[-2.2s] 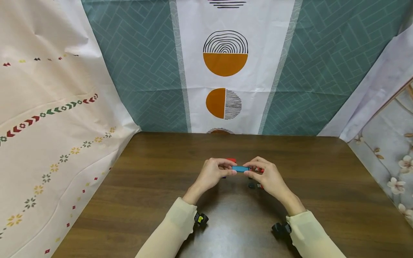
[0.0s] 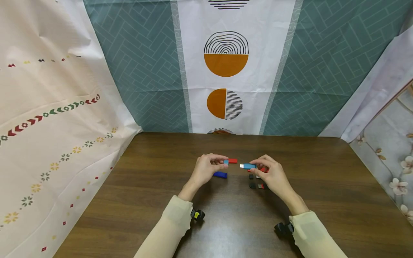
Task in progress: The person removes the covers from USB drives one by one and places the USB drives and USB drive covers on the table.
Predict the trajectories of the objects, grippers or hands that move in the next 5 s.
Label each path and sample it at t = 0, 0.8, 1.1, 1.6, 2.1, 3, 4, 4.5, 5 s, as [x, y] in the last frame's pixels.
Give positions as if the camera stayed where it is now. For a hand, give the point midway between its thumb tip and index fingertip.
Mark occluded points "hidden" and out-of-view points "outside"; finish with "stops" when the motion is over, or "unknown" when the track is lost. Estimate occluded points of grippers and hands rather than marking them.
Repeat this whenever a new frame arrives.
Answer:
light blue USB drive: [247, 166] [242, 165] [240, 165] [237, 163] [233, 164] [230, 167] hidden hidden hidden
light blue USB cover: [226, 162] [218, 162] [218, 161] [219, 162] [220, 164] stops
left hand: [226, 163] [218, 163] [218, 163] [219, 163] [219, 165] [219, 167] [217, 170] [214, 172] [214, 173]
right hand: [248, 168] [243, 168] [240, 167] [237, 164] [233, 165] [231, 168] [224, 173] [219, 176] [218, 178]

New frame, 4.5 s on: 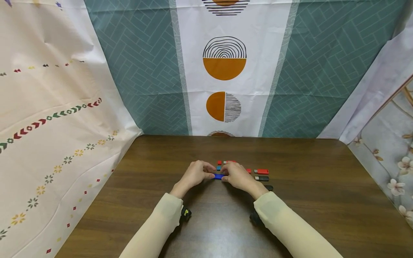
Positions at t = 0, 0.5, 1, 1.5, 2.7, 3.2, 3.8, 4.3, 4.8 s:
dark blue USB drive: [221, 177] [221, 177] [221, 176] [231, 174] [244, 173] [247, 171] [247, 173] [248, 173] [257, 169]
dark blue USB cover: [216, 176] [216, 176] [216, 175] [225, 173] [237, 172] [238, 170] [239, 173] [239, 172] [233, 169]
left hand: [214, 174] [214, 174] [214, 172] [223, 171] [237, 174] [239, 173] [239, 175] [239, 175] [232, 171]
right hand: [219, 177] [218, 179] [218, 177] [229, 177] [242, 175] [244, 174] [245, 176] [246, 176] [257, 173]

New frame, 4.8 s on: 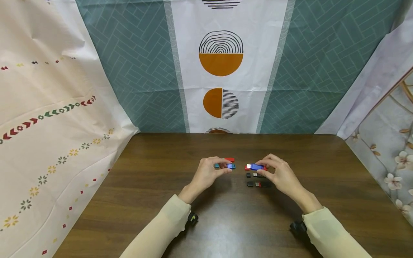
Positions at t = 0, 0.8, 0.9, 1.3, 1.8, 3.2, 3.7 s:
dark blue USB drive: [255, 166] [252, 168] [252, 168] [249, 169] [244, 170] [231, 175] [230, 175]
dark blue USB cover: [231, 166] [232, 167] [232, 167] [229, 168] [221, 171] [216, 173] [216, 173]
left hand: [230, 169] [232, 169] [232, 169] [228, 169] [222, 173] [216, 175] [216, 176]
right hand: [255, 171] [252, 171] [252, 172] [249, 172] [243, 173] [230, 176] [229, 176]

